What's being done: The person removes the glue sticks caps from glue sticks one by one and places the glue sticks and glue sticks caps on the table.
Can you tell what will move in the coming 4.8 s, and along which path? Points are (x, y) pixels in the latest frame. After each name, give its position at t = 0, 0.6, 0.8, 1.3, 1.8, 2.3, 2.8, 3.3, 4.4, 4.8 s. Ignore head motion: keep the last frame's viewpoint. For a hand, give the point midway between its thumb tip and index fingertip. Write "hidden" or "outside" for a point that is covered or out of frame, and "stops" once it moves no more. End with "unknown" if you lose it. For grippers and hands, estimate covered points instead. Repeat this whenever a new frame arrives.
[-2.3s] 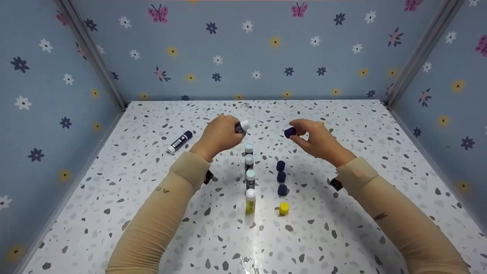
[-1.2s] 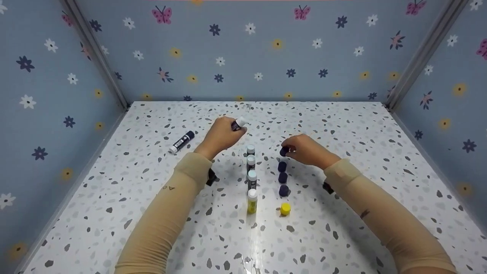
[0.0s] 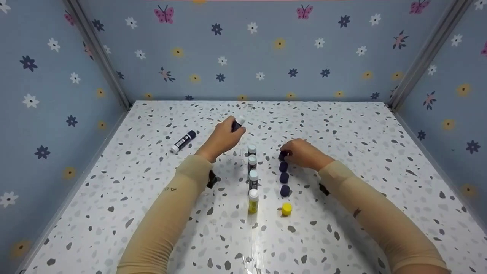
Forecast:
dark blue and white glue stick: (237, 125) (239, 121) (240, 120) (245, 125) (250, 135) (252, 139) stops
left hand: (236, 126) (236, 122) (238, 120) (245, 123) (248, 136) (248, 139) (246, 141) (239, 140) (200, 131) (183, 134)
right hand: (277, 155) (277, 156) (277, 155) (276, 154) (277, 155) (277, 155) (278, 155) (276, 150) (283, 146) (285, 148)

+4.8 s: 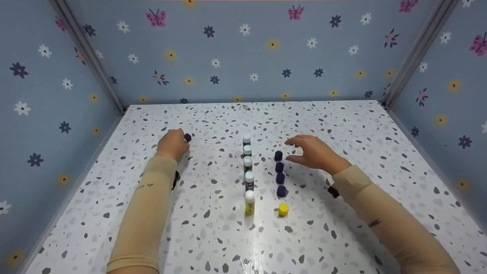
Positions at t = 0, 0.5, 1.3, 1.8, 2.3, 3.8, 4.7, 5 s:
dark blue and white glue stick: hidden (180, 142) (187, 136) (201, 126) (223, 120) (261, 130) (259, 134) (259, 134)
dark blue glue stick cap: (187, 138) (187, 138) (194, 130) (211, 120) (233, 115) (274, 129) (270, 134) (269, 134)
left hand: (179, 137) (174, 143) (180, 137) (194, 126) (217, 120) (253, 129) (252, 130) (250, 133)
right hand: (280, 148) (282, 148) (283, 132) (281, 121) (276, 116) (268, 128) (264, 132) (263, 133)

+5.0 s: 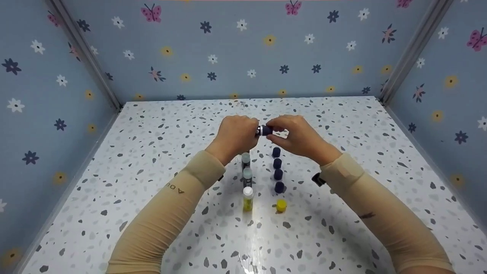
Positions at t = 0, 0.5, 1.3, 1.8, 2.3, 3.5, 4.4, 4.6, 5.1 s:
dark blue and white glue stick: (256, 130) (256, 131) (252, 134) (247, 131) (239, 123) (221, 118) stops
dark blue glue stick cap: (267, 130) (267, 130) (265, 133) (269, 131) (274, 125) (276, 135) (275, 142) stops
left hand: (248, 129) (247, 131) (243, 134) (235, 132) (231, 125) (224, 119) (216, 118) (217, 117) (219, 115)
right hand: (261, 130) (261, 131) (259, 132) (263, 130) (267, 122) (270, 132) (269, 138) stops

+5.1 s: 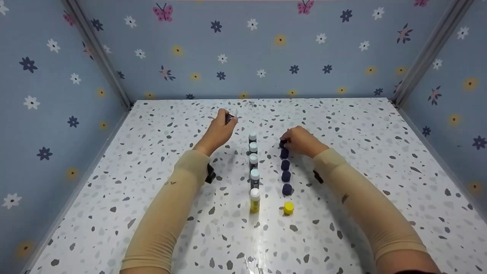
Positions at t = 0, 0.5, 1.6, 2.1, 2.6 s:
dark blue and white glue stick: (229, 117) (234, 116) (249, 127) stops
left hand: (228, 115) (235, 113) (246, 127) stops

